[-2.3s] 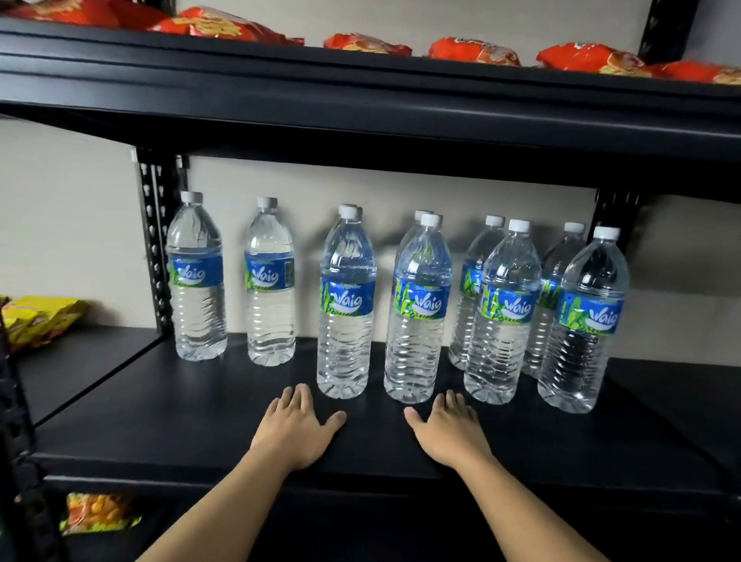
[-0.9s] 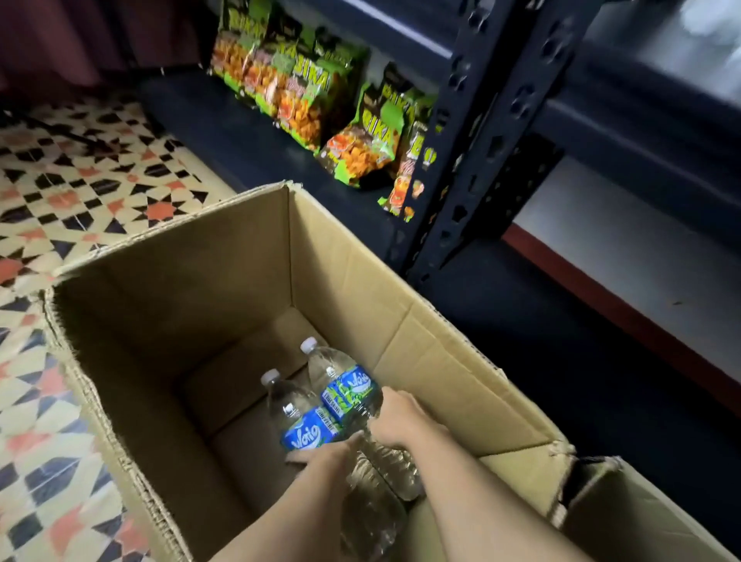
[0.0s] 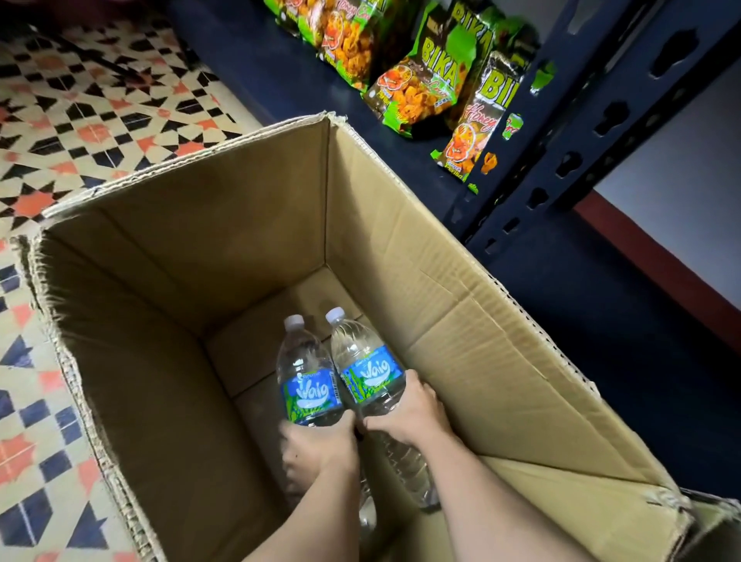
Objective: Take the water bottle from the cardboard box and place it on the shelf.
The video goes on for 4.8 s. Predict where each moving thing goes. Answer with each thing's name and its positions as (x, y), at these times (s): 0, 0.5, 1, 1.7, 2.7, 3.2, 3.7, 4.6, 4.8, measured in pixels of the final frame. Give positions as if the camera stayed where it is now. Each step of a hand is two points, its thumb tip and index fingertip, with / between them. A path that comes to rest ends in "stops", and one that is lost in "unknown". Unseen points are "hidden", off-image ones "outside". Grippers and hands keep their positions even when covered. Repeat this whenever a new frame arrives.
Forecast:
clear water bottle with blue label: (382, 406) (412, 390) hidden hidden hidden hidden hidden hidden hidden
left hand: (355, 414)/(305, 432) (359, 371)/(304, 406) unknown
right hand: (360, 423)/(399, 381) (381, 398)/(418, 349) unknown

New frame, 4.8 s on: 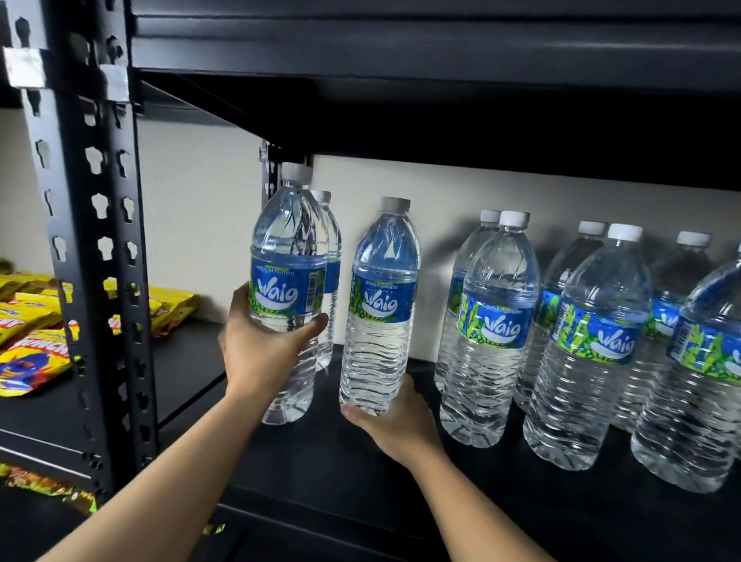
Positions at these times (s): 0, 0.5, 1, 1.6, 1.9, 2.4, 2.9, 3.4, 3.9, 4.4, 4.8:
left hand: (325, 316)/(275, 288) (322, 326)/(272, 292) (319, 371)/(273, 348) (319, 381)/(278, 356) (317, 379)/(278, 356) (317, 381)/(278, 358) (299, 411)/(243, 397) outside outside unknown
right hand: (342, 407)/(383, 381) (341, 408)/(391, 381) (345, 399)/(392, 370) (347, 402)/(384, 375) (345, 400)/(380, 378) (345, 400)/(380, 379) (364, 433)/(401, 405) outside outside unknown

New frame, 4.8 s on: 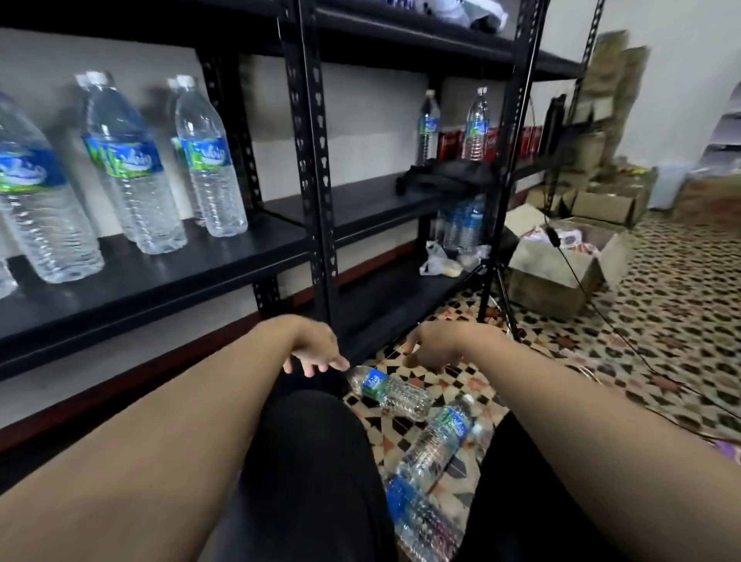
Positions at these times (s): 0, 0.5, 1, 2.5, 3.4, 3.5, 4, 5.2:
clear water bottle with blue label: (321, 437) (321, 437) (324, 438) (317, 443) (318, 291) (291, 259) (163, 177) (140, 162)
clear water bottle with blue label: (390, 392) (390, 392) (386, 388) (385, 411) (375, 292) (357, 258) (240, 195) (235, 169)
left hand: (349, 364)/(333, 366) (347, 383)/(333, 384) (339, 416)/(306, 429) (345, 432)/(319, 443) (338, 299)/(303, 286) (320, 268)/(277, 258) (206, 175)/(137, 176) (180, 161)/(115, 158)
right hand: (405, 360)/(413, 360) (396, 372)/(399, 372) (383, 402)/(391, 378) (372, 415)/(387, 424) (354, 313)/(376, 299) (334, 287)/(358, 268) (219, 230)/(243, 198) (234, 234)/(250, 206)

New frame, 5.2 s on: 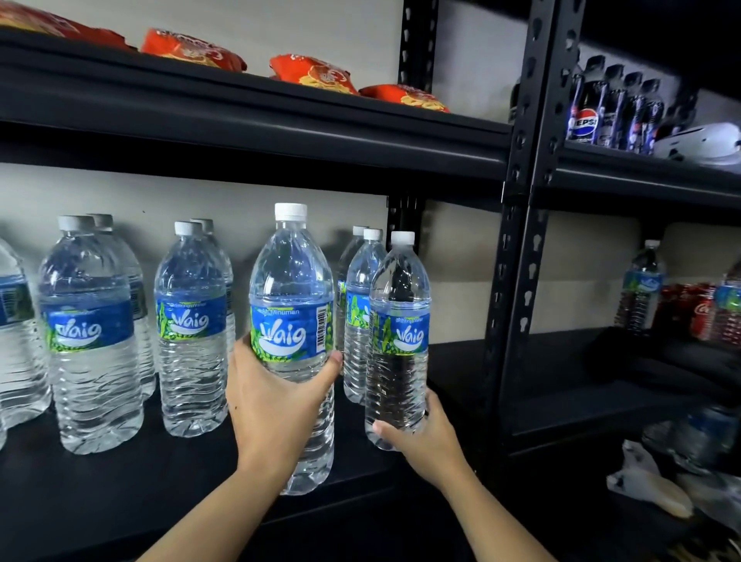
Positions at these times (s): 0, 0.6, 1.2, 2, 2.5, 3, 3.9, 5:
clear water bottle with blue label: (293, 351) (305, 356) (311, 351) stops
left hand: (339, 351)/(272, 333) (347, 354)/(279, 337) (349, 346)/(283, 330) (352, 377)/(277, 335) (341, 421)/(296, 384) (339, 414)/(295, 393) (328, 439)/(259, 432) outside
right hand: (374, 428)/(403, 388) (371, 417)/(397, 393) (370, 434)/(403, 392) (370, 431)/(403, 390) (376, 418)/(404, 386) (374, 420)/(402, 387) (402, 464)/(419, 429) outside

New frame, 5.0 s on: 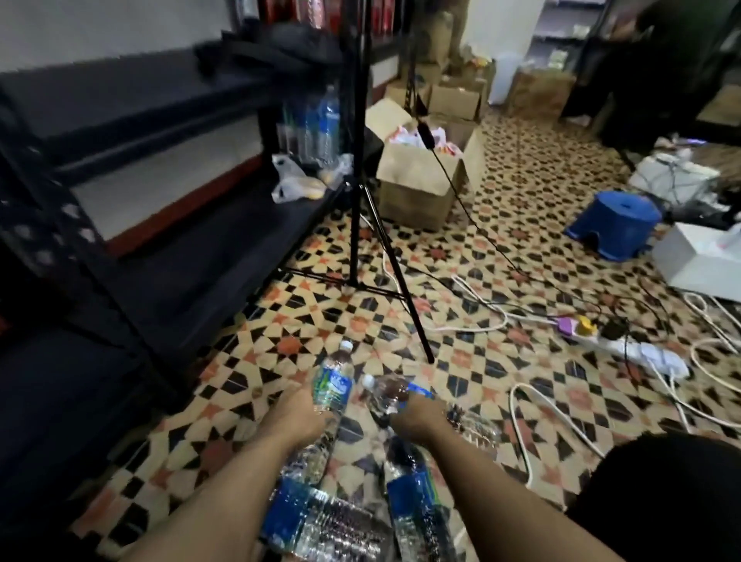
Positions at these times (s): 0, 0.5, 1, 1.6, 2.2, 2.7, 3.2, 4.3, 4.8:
clear water bottle with blue label: (321, 413) (325, 408) (329, 401) (339, 399) (332, 395) (301, 336) outside hidden hidden
clear water bottle with blue label: (434, 414) (431, 412) (422, 413) (423, 414) (422, 408) (400, 342) (196, 209) hidden hidden
left hand: (337, 412)/(324, 396) (338, 424)/(303, 393) (348, 409)/(308, 388) (365, 402)/(323, 396) (354, 399)/(316, 391) (335, 342)/(284, 330) (51, 223)/outside unknown
right hand: (389, 416)/(397, 404) (419, 429)/(438, 385) (409, 419)/(445, 398) (407, 426)/(435, 403) (406, 421)/(436, 395) (369, 341)/(422, 323) (100, 225)/(203, 184) unknown

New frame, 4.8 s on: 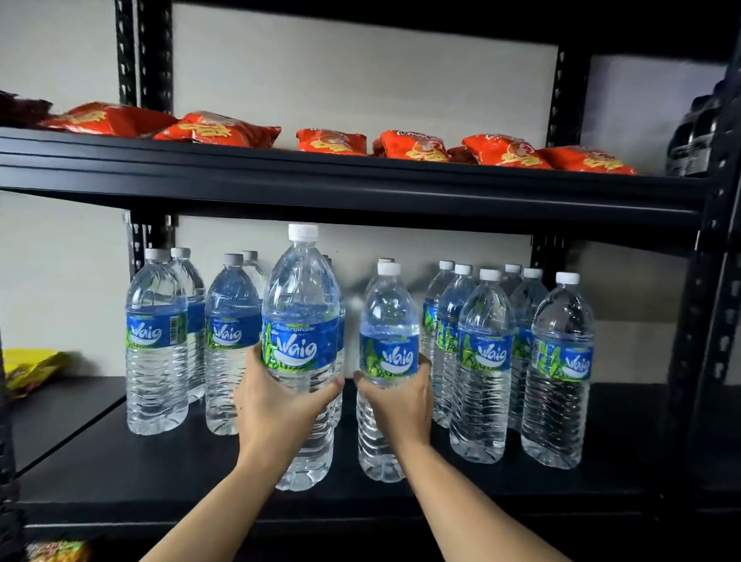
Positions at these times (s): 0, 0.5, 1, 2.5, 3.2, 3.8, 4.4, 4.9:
clear water bottle with blue label: (302, 359) (315, 363) stops
left hand: (346, 375)/(278, 340) (355, 379)/(294, 345) (358, 379)/(303, 352) (358, 381)/(303, 354) (352, 438)/(313, 404) (349, 436)/(309, 403) stops
right hand: (354, 372)/(408, 363) (370, 422)/(418, 386) (365, 423)/(419, 389) (374, 460)/(395, 424) (378, 452)/(397, 424) (376, 449)/(402, 417) (375, 450)/(394, 427) (376, 448)/(396, 428)

